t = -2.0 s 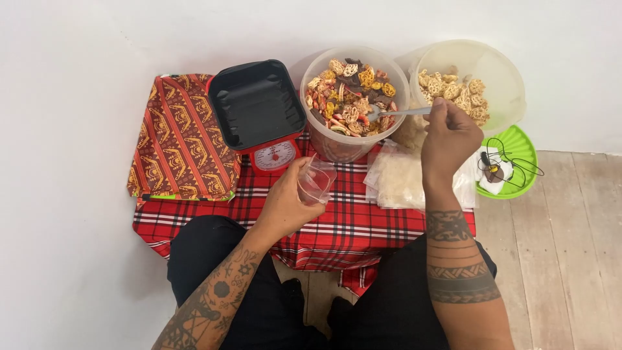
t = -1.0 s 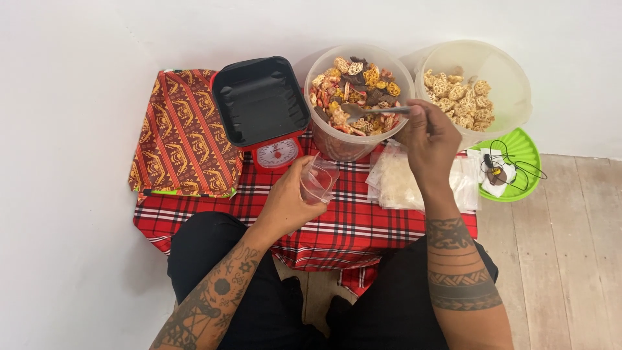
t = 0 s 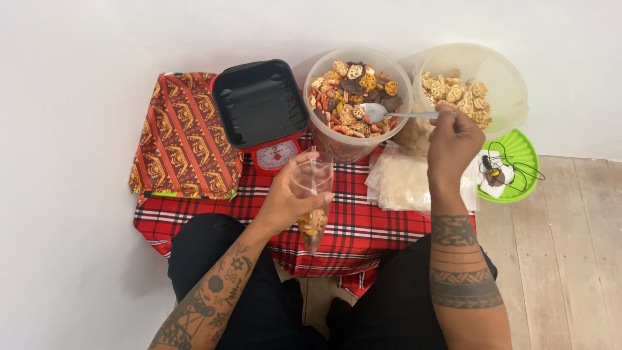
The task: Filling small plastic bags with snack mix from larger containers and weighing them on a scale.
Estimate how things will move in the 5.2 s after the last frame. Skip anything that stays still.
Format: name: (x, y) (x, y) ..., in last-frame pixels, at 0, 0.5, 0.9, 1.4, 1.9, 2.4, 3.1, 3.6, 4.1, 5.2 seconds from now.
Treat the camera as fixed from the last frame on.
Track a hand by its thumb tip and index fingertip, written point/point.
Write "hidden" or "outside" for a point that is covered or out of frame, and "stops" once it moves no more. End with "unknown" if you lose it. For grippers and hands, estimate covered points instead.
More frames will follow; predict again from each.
clear zip bag with snack mix: (313, 197) (315, 193) (317, 196) (320, 187) (321, 180) (316, 169) (244, 76) (245, 97) (248, 92) (248, 92)
metal spoon: (398, 115) (358, 152) (344, 160) (344, 165) (375, 140) (382, 135) hidden hidden (387, 137) (387, 137)
left hand: (331, 202)/(316, 156) (332, 209)/(314, 163) (331, 198)/(326, 157) (328, 212)/(330, 176) (324, 206)/(317, 186) (333, 193)/(314, 169) (264, 129)/(239, 116) (246, 122)/(222, 110) (307, 194)/(304, 174) (313, 234)/(309, 199)
right hand: (447, 112)/(437, 106) (397, 130)/(390, 130) (369, 148)/(365, 147) (343, 169)/(340, 164) (409, 125)/(406, 133) (383, 150)/(387, 130) (251, 144)/(267, 100) (267, 134)/(284, 94) (334, 204)/(330, 198) (334, 209)/(331, 193)

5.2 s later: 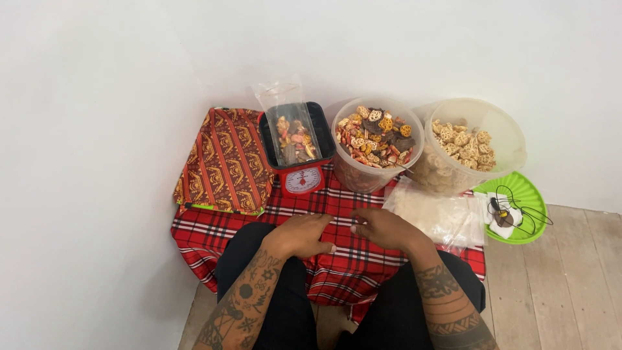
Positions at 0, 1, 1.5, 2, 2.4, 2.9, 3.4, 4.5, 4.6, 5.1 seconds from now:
clear zip bag with snack mix: (290, 123) (290, 123) (290, 123) (286, 109) (309, 168) (312, 173) (323, 191) (345, 205) stops
metal spoon: (403, 167) (403, 167) (403, 167) (403, 167) (403, 167) (395, 161) (408, 151) (418, 147) (415, 143) (408, 149)
left hand: (333, 246)/(330, 218) (332, 211)/(322, 217) (290, 156)/(270, 137) (302, 151)/(263, 124) (332, 199)/(306, 157) (328, 196)/(312, 169) (340, 212)/(326, 186) (356, 229)/(343, 208) stops
right hand: (352, 228)/(350, 215) (351, 205)/(347, 192) (318, 147)/(318, 129) (314, 128)/(311, 120) (334, 194)/(328, 181) (391, 175)/(391, 157) (417, 142)/(415, 144) (446, 143)/(437, 140) (450, 141)/(441, 139) (433, 143)/(424, 145)

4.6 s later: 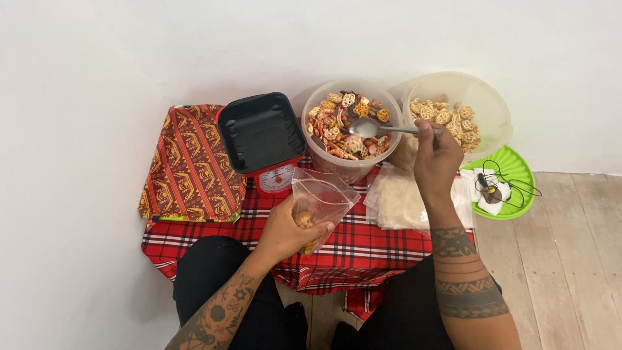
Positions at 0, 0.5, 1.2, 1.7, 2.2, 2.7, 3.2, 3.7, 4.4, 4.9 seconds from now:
metal spoon: (391, 128) (384, 135) (380, 135) (383, 137) (376, 138) (381, 138) (372, 162) (351, 181) (354, 185) (337, 193)
left hand: (331, 233)/(317, 210) (333, 233)/(318, 208) (334, 225)/(312, 211) (333, 225)/(311, 211) (336, 228)/(314, 212) (335, 233)/(315, 212) (335, 230)/(314, 208) (331, 228)/(314, 201) (329, 234)/(314, 209) (334, 226)/(304, 181)
right hand: (427, 124)/(417, 122) (409, 127)/(401, 129) (405, 129)/(396, 132) (414, 131)/(405, 134) (405, 129)/(394, 134) (410, 130)/(397, 133) (405, 143)/(392, 148) (364, 174)/(357, 176) (361, 182)/(358, 180) (342, 186)/(337, 185)

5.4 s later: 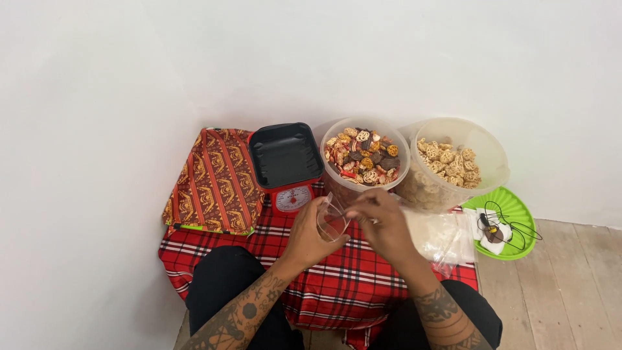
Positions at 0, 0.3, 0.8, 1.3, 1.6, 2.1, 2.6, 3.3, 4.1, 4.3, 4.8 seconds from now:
metal spoon: (340, 216) (345, 210) (342, 216) (344, 216) (347, 213) (350, 212) (345, 216) (371, 194) (401, 169) (403, 173) (393, 186)
left hand: (350, 241)/(327, 199) (345, 240)/(327, 202) (345, 241)/(329, 197) (348, 248)/(334, 200) (348, 241)/(332, 197) (347, 245)/(330, 199) (347, 246)/(333, 199) (347, 244)/(332, 198) (337, 237)/(317, 195) (337, 237)/(317, 195) (342, 241)/(318, 195)
right hand: (349, 211)/(346, 212) (360, 206)/(358, 205) (340, 225)/(341, 224) (350, 215)/(348, 215) (346, 219)/(345, 219) (358, 213)/(354, 212) (343, 223)/(341, 222) (343, 225)/(343, 225) (444, 178)/(434, 176) (413, 179)/(408, 179) (390, 211)/(422, 183)

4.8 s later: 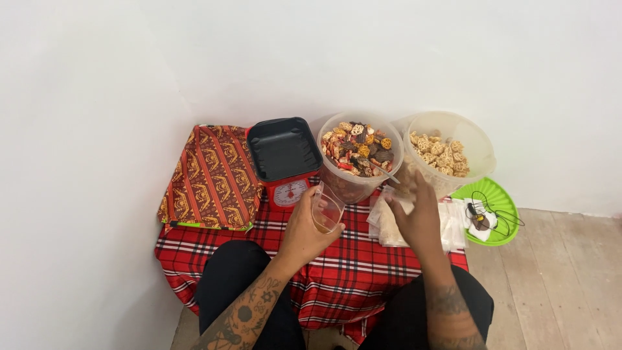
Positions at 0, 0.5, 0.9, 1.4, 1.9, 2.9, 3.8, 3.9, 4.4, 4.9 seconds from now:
clear zip bag with snack mix: (326, 210) (329, 204) (277, 121) (286, 133) stops
left hand: (344, 230)/(319, 186) (343, 230)/(315, 187) (294, 140)/(259, 125) (280, 228)/(271, 211) (331, 242)/(323, 221) (328, 254)/(325, 229) (293, 252)/(287, 224) (301, 290)/(303, 238) (246, 200)/(269, 203) (251, 128)/(263, 132)
right hand: (388, 201)/(418, 173) (324, 232)/(338, 202) (291, 142)/(293, 126) (353, 204)/(349, 196) (352, 262)/(346, 243) (375, 246)/(367, 234) (380, 256)/(373, 241) (371, 278)/(354, 246) (356, 187)/(345, 193) (318, 127)/(305, 137)

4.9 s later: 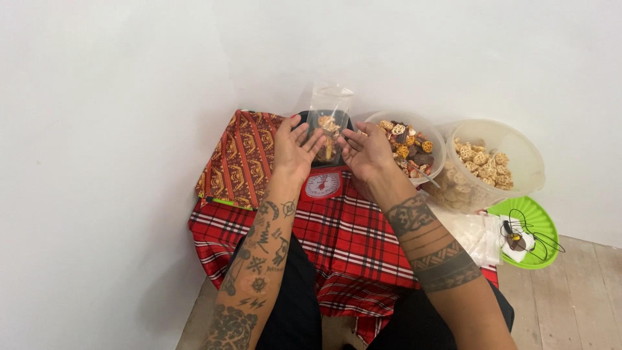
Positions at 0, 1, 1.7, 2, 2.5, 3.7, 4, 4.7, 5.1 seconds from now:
clear zip bag with snack mix: (328, 122) (337, 151) (347, 165) (355, 165) (344, 157) (372, 202) (374, 199) (375, 194) (377, 186)
metal spoon: (431, 180) (431, 180) (428, 174) (442, 160) (414, 145) (425, 157) (436, 155) (424, 173) (415, 174)
left hand: (297, 117)/(304, 123) (365, 178)/(350, 142) (368, 178)/(354, 162) (378, 182)/(365, 166) (364, 170)/(351, 157) (364, 221)/(359, 198) (378, 220)/(367, 200) (386, 214)/(371, 195) (378, 215)/(371, 188)
right hand: (361, 123)/(345, 132) (380, 185)/(369, 173) (425, 184)/(427, 173) (454, 164)/(454, 158) (413, 154)/(407, 149) (439, 160)/(436, 155) (454, 158)/(451, 153) (433, 167)/(425, 167) (436, 169)/(432, 168)

